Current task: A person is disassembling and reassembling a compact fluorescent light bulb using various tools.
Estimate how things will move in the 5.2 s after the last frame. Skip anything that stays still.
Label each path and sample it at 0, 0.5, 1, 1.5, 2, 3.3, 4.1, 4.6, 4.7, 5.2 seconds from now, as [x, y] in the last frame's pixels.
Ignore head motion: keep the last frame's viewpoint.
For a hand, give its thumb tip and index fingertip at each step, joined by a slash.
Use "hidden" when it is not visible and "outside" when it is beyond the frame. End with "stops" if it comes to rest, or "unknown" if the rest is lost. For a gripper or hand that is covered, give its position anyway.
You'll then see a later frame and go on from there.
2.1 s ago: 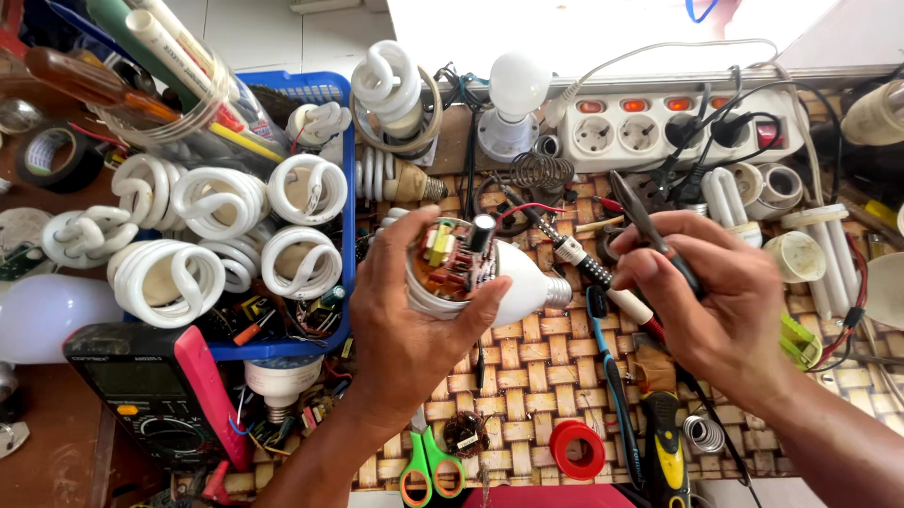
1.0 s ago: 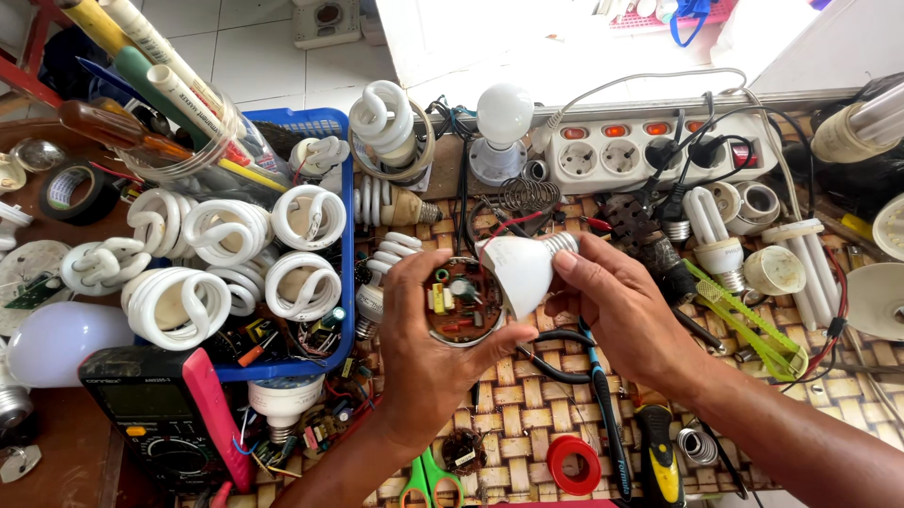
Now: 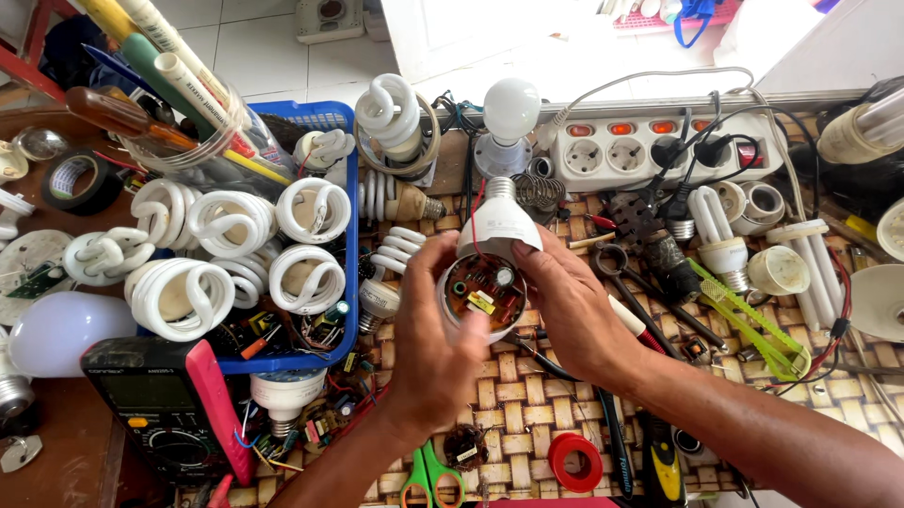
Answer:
spiral CFL bulb body with circuit board: [482, 295] [445, 307] [450, 300] [475, 314] [467, 318] [466, 324] [443, 332] [437, 333] stops
white bulb housing with screw base: [499, 224] [450, 230] [429, 222] [422, 238] [426, 248] stops
black-handled needle-nose pliers: [544, 358] [544, 358] [544, 358] [544, 358] hidden [548, 344] [556, 242] [468, 286] [457, 285] [460, 288]
left hand: [485, 315]/[454, 237] [424, 231]/[444, 216] [390, 226]/[434, 220] [387, 220]/[426, 209] [394, 211]/[420, 224] [407, 210]/[445, 228] [403, 210]/[440, 228] [405, 206]/[442, 217] [406, 204]/[456, 217] [408, 206]/[457, 223]
right hand: [522, 245]/[494, 219] [470, 261]/[455, 213] [455, 355]/[461, 254] [494, 348]/[473, 292] [491, 365]/[465, 263] [540, 341]/[535, 319] [588, 264]/[578, 263] [478, 308]/[513, 282] [466, 301]/[519, 285] [466, 303]/[517, 290]

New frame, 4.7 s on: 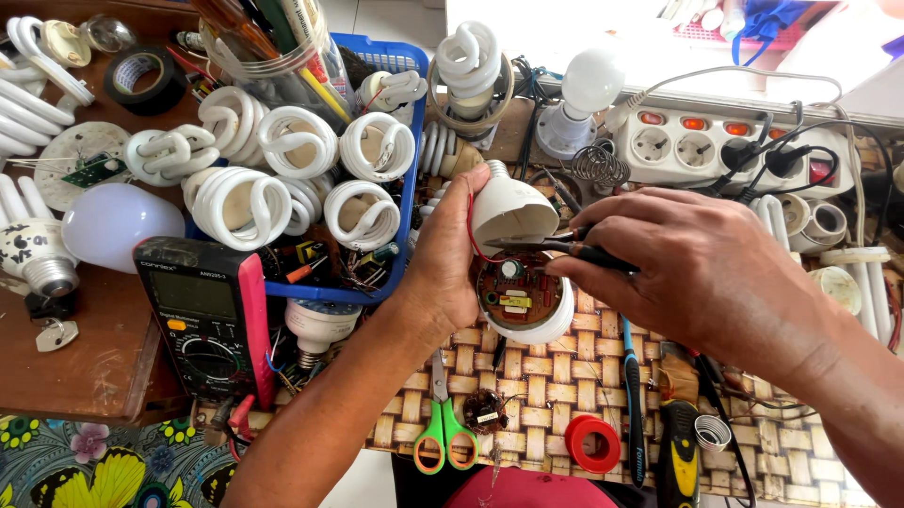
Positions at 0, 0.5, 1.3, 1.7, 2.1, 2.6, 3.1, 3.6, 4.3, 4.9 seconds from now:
spiral CFL bulb body with circuit board: [524, 296] [525, 299] [530, 303] [524, 297] [524, 299] [525, 301] [577, 297] stops
black-handled needle-nose pliers: [568, 247] [565, 251] [576, 268] [599, 254] [566, 256] [562, 256] [592, 263] [614, 254] [617, 245] [591, 240]
left hand: [487, 165]/[537, 187] [491, 167]/[537, 193] [492, 171]/[523, 196] [485, 171]/[511, 193] [490, 170]/[527, 194] [490, 172]/[516, 195] [484, 173]/[500, 188] [478, 170]/[492, 181] [480, 172]/[498, 184] [482, 179]/[523, 188]
right hand: [553, 269]/[609, 263] [550, 272]/[600, 269] [559, 284]/[620, 284] [590, 266]/[640, 279] [551, 277]/[579, 267] [547, 274]/[589, 266] [580, 277]/[599, 280] [609, 268]/[617, 275] [605, 251]/[685, 279] [583, 245]/[668, 278]

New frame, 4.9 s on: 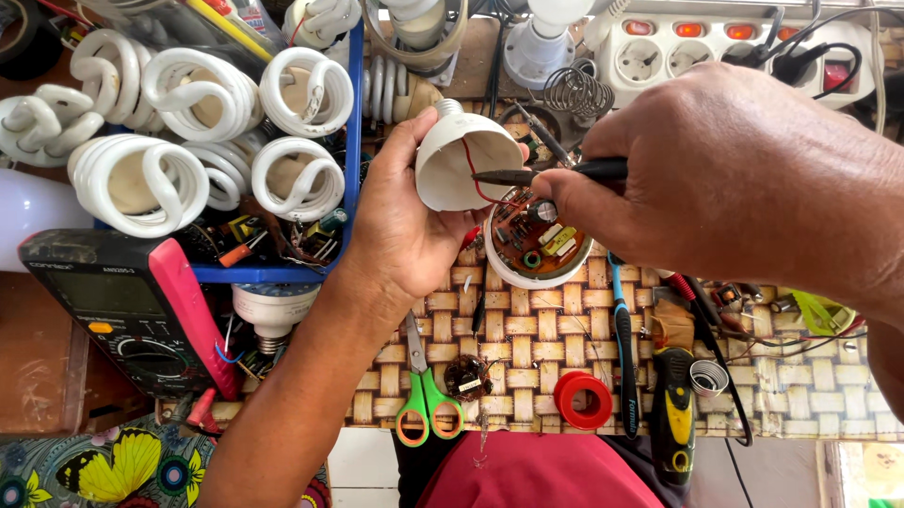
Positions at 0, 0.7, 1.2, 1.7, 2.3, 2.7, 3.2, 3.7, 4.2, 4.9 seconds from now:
white bulb housing with screw base: [466, 158] [477, 161] [481, 163] stops
left hand: [432, 113]/[482, 120] [442, 114]/[494, 120] [447, 111]/[471, 123] [449, 112]/[489, 124] [453, 114]/[482, 123] [457, 114]/[494, 126] [455, 115]/[489, 129] [453, 116]/[484, 127] [456, 114]/[496, 130] [460, 114]/[494, 128]
right hand: [552, 181]/[653, 212] [558, 195]/[644, 220] [553, 203]/[638, 219] [550, 187]/[638, 213] [550, 176]/[641, 200] [546, 181]/[631, 201] [547, 184]/[645, 213] [550, 186]/[641, 219] [547, 175]/[644, 221] [546, 183]/[636, 227]

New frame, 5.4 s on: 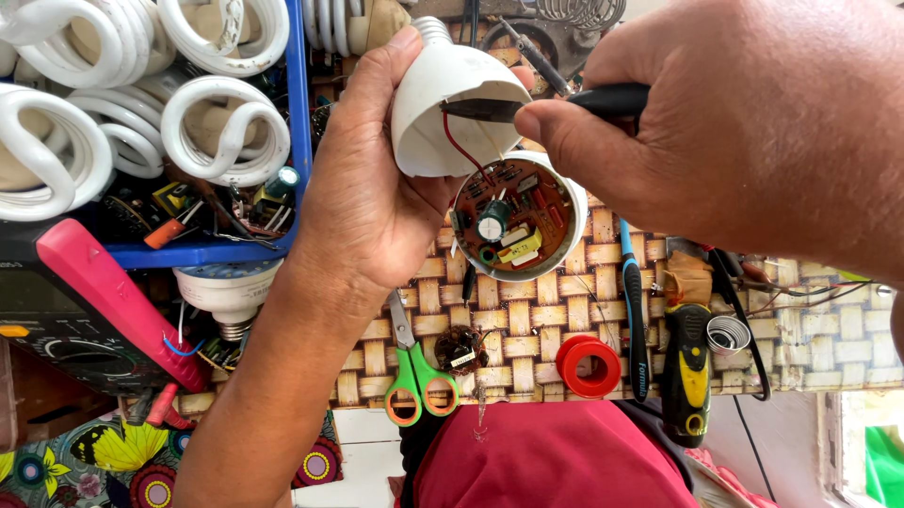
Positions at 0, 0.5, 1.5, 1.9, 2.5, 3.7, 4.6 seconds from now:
spiral CFL bulb body with circuit board: [518, 216] [513, 222] [571, 256] [588, 265] [491, 177] [484, 169] [481, 167]
white bulb housing with screw base: [458, 103] [469, 111] [538, 175] [568, 197] [572, 225] [586, 243] [589, 256]
black-handled needle-nose pliers: [551, 107] [578, 117] [670, 240] [802, 134] [771, 126] [759, 175] [753, 203]
left hand: [412, 33]/[460, 50] [424, 49]/[497, 70] [519, 146]/[547, 129] [571, 179]/[577, 151] [604, 239]/[581, 160] [620, 256]/[607, 174] [627, 272]/[603, 180]
right hand: [535, 111]/[663, 156] [535, 133]/[664, 170] [635, 255]/[671, 255] [780, 147]/[831, 188] [724, 163]/[804, 151] [750, 218]/[825, 200] [742, 233]/[825, 225]

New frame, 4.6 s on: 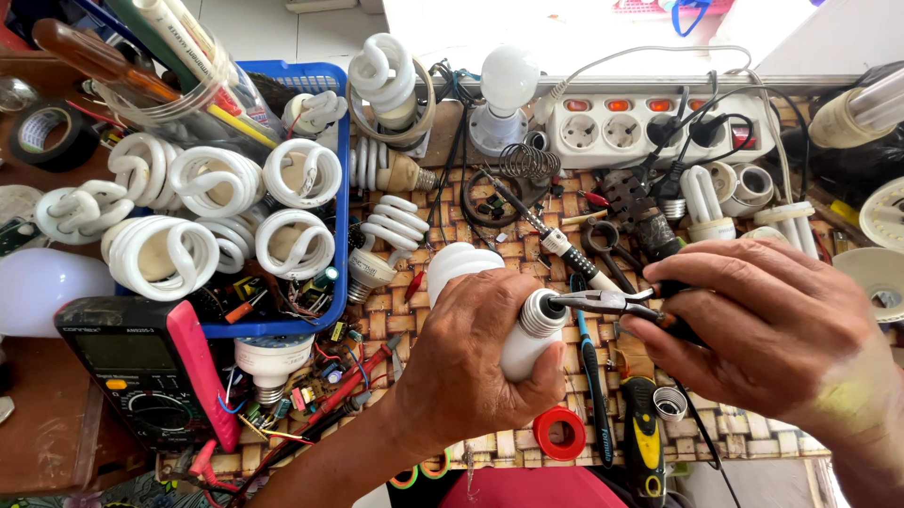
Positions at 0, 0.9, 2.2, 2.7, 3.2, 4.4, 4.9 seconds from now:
spiral CFL bulb body with circuit board: [466, 278] [460, 263] [467, 255] [466, 252] [462, 247] [481, 235] [477, 234]
white bulb housing with screw base: [533, 336] [516, 321] [505, 315] [506, 316] [491, 307] [494, 300] [487, 297]
black-handled needle-nose pliers: [629, 303] [647, 321] [606, 274] [546, 267] [610, 262] [553, 319] [553, 319]
left hand: [556, 346]/[538, 288] [552, 339]/[535, 289] [537, 330]/[520, 286] [543, 335]/[523, 288] [517, 324]/[503, 274] [526, 302]/[508, 266] [519, 300]/[500, 262]
right hand: [624, 322]/[671, 317] [636, 333]/[641, 356] [580, 320]/[587, 319] [548, 324]/[570, 330] [598, 288]/[582, 317] [593, 308]/[603, 279] [601, 306]/[607, 275]

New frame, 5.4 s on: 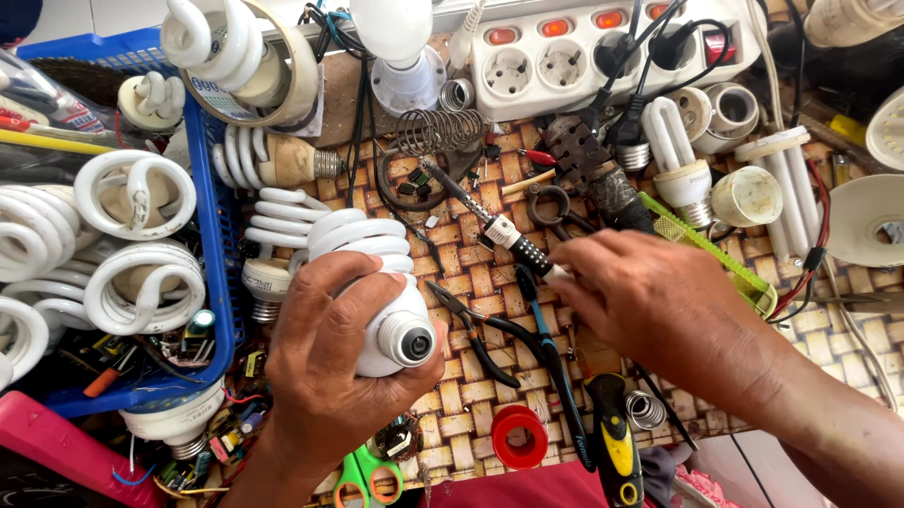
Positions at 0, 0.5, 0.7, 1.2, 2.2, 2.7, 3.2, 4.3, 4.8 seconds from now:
white bulb housing with screw base: [391, 330] [409, 333] [410, 334] [409, 334] [417, 335] [419, 333] [416, 316] [428, 313] [436, 315]
left hand: [434, 320]/[395, 284] [453, 336]/[416, 288] [453, 336]/[416, 288] [455, 341]/[416, 286] [454, 338]/[421, 294] [459, 336]/[423, 289] [460, 321]/[425, 280] [477, 316]/[435, 267] [491, 332]/[449, 273]
right hand: [547, 290]/[561, 260] [535, 232]/[549, 180] [558, 227]/[568, 193] [557, 169]/[564, 115] [555, 159]/[558, 149] [552, 144]/[571, 161] [572, 145]/[566, 143] [501, 337]/[494, 318] [490, 353]/[484, 335]

